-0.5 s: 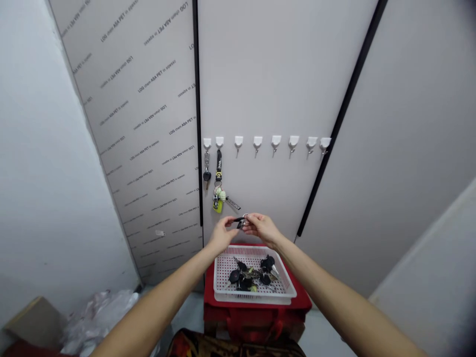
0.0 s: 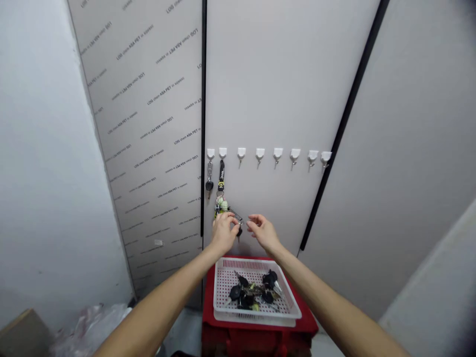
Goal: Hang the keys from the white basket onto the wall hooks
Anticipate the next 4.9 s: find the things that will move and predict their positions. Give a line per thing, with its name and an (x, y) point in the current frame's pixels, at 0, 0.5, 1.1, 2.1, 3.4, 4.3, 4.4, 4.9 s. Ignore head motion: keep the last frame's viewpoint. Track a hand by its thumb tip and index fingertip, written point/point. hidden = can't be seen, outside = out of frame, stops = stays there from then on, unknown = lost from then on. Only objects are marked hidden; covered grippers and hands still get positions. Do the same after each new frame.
black key on short clasp: (239, 228) (242, 186) (237, 174) (239, 178) stops
splayed bunch of black keys: hidden hidden hidden (240, 291) (257, 170) (256, 173) stops
compact bunch of round black keys: hidden hidden hidden hidden hidden (240, 290) (240, 290) (253, 245)
left hand: (238, 226)/(240, 227) (241, 187)/(241, 181) (237, 178)/(235, 170) (235, 296)/(239, 285) (255, 183)/(251, 173) (234, 284)/(240, 280) (234, 284)/(240, 279) (249, 252)/(253, 246)
right hand: (247, 222)/(246, 220) (245, 173)/(243, 177) (241, 165)/(240, 166) (248, 286)/(246, 289) (262, 161)/(260, 166) (246, 290)/(241, 288) (245, 287)/(241, 288) (255, 236)/(254, 237)

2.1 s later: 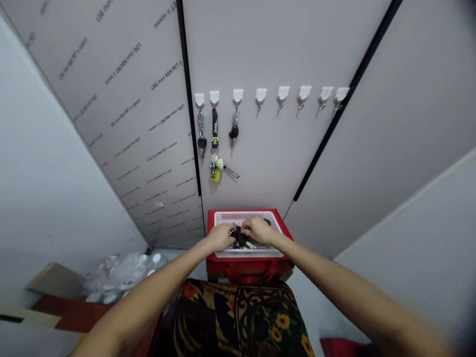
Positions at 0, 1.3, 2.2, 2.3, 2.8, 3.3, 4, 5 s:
splayed bunch of black keys: (238, 236) (256, 118) (255, 122) stops
compact bunch of round black keys: hidden hidden (238, 235) (238, 235) (250, 199) (282, 115) (277, 123) (277, 123)
left hand: (233, 240)/(237, 232) (254, 133)/(249, 122) (233, 231)/(237, 228) (232, 231)/(238, 228) (247, 204)/(250, 199) (279, 128)/(278, 115) (259, 190)/(258, 183) (233, 234)/(237, 233)
right hand: (245, 232)/(243, 235) (262, 105)/(260, 111) (243, 235)/(239, 234) (242, 233)/(239, 234) (252, 189)/(252, 191) (290, 97)/(289, 98) (278, 158)/(274, 153) (250, 232)/(251, 233)

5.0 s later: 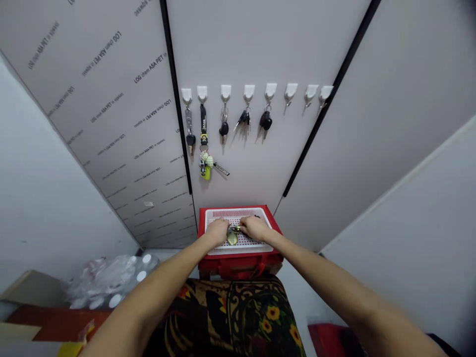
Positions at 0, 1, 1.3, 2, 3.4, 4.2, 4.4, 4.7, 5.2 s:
key bunch with brass ornament: (234, 234) (258, 165) (287, 124) (282, 129) stops
black keys with silver carabiner: hidden (250, 231) (250, 231) (250, 231) (248, 222) (254, 190) (253, 188) (248, 184) (269, 191)
left hand: (223, 232)/(227, 230) (255, 158)/(254, 145) (280, 139)/(280, 125) (243, 189)/(244, 180) (242, 213)/(245, 217) (251, 177)/(249, 178) (244, 173)/(243, 177) (242, 174)/(239, 178) (273, 177)/(274, 185)
right hand: (241, 228)/(242, 229) (269, 145)/(266, 147) (299, 97)/(299, 99) (291, 132)/(289, 126) (258, 225)/(248, 225) (261, 191)/(253, 190) (257, 191)/(251, 188) (262, 184)/(262, 180) (277, 168)/(275, 163)

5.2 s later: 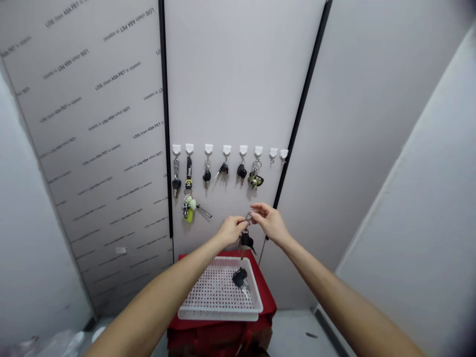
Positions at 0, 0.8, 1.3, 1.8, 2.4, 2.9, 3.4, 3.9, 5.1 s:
black key with metal clip: (176, 180) (176, 180) (176, 180) (176, 180) (176, 180) (176, 180) (176, 180) (176, 180) (174, 156)
lanyard keychain with green tag: (190, 198) (190, 198) (190, 198) (190, 198) (190, 198) (190, 198) (190, 198) (190, 198) (186, 184)
black key on short clasp: (207, 176) (207, 176) (207, 176) (207, 176) (207, 176) (207, 176) (207, 176) (207, 176) (207, 163)
black keys with silver carabiner: (246, 237) (268, 181) stops
black keys on small ring: (239, 278) (239, 278) (239, 278) (238, 279) (268, 202) (284, 172) stops
left hand: (248, 224)/(250, 231) (251, 218)/(252, 214) (235, 247)/(238, 244) (236, 321)/(238, 313) (248, 236)/(249, 232) (230, 224)/(232, 222) (203, 231)/(203, 222) (207, 193)/(185, 158) (182, 159)/(182, 164)
right hand: (250, 216)/(249, 210) (272, 163)/(275, 164) (268, 194)/(269, 188) (239, 270)/(240, 274) (273, 194)/(271, 196) (289, 164)/(288, 164) (262, 203)/(259, 194) (214, 200)/(235, 166) (207, 154)/(206, 158)

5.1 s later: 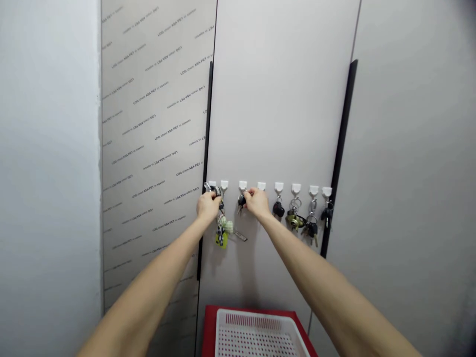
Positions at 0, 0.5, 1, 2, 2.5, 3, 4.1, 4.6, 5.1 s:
black key with metal clip: (210, 192) (223, 220) (246, 297) hidden hidden hidden hidden hidden hidden
lanyard keychain with green tag: (222, 223) (227, 251) (251, 328) (241, 354) (232, 355) stops
black key on short clasp: (242, 200) (247, 239) (257, 319) hidden hidden hidden hidden hidden hidden
splayed bunch of black keys: (259, 207) (259, 207) (259, 207) (259, 207) (259, 206) (264, 196) (267, 352) stops
compact bunch of round black keys: (278, 209) (278, 209) (278, 209) (278, 209) (278, 207) (281, 189) outside stops
left hand: (220, 198)/(220, 202) (233, 225)/(230, 229) (262, 308)/(258, 307) (241, 345)/(243, 330) (269, 210)/(253, 200) (263, 197)/(262, 197) (263, 336)/(265, 345) (301, 224)/(287, 218) (306, 216)/(306, 218)
right hand: (244, 193)/(242, 197) (250, 231)/(250, 235) (263, 315)/(260, 314) (283, 241)/(280, 234) (278, 208)/(280, 208) (283, 190)/(282, 190) (290, 309)/(285, 302) (315, 219)/(335, 208) (332, 215)/(335, 205)

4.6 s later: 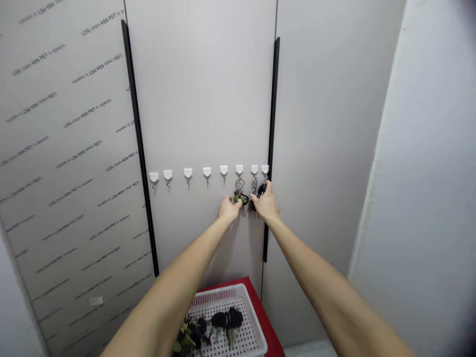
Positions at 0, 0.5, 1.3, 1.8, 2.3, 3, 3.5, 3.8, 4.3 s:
key bunch with brass ornament: (240, 197) (244, 198) (235, 208) (217, 292) (205, 336) hidden hidden hidden hidden
black keys with silver carabiner: (253, 201) (258, 198) (251, 189) (230, 281) (220, 322) hidden hidden hidden hidden
black keys on small ring: (263, 188) (268, 185) (257, 169) (230, 264) (218, 309) hidden hidden hidden hidden
left hand: (241, 202)/(232, 198) (245, 194)/(245, 196) (239, 176)/(240, 175) (221, 266)/(224, 265) (205, 321)/(215, 317) (196, 282)/(200, 285) (160, 215)/(172, 243) (169, 230)/(179, 256) (196, 309)/(194, 321)
right hand: (253, 195)/(268, 182) (265, 189)/(268, 180) (254, 177)/(254, 165) (225, 275)/(221, 258) (219, 322)/(209, 309) (198, 286)/(201, 293) (187, 209)/(183, 239) (187, 225)/(185, 255) (215, 330)/(216, 319)

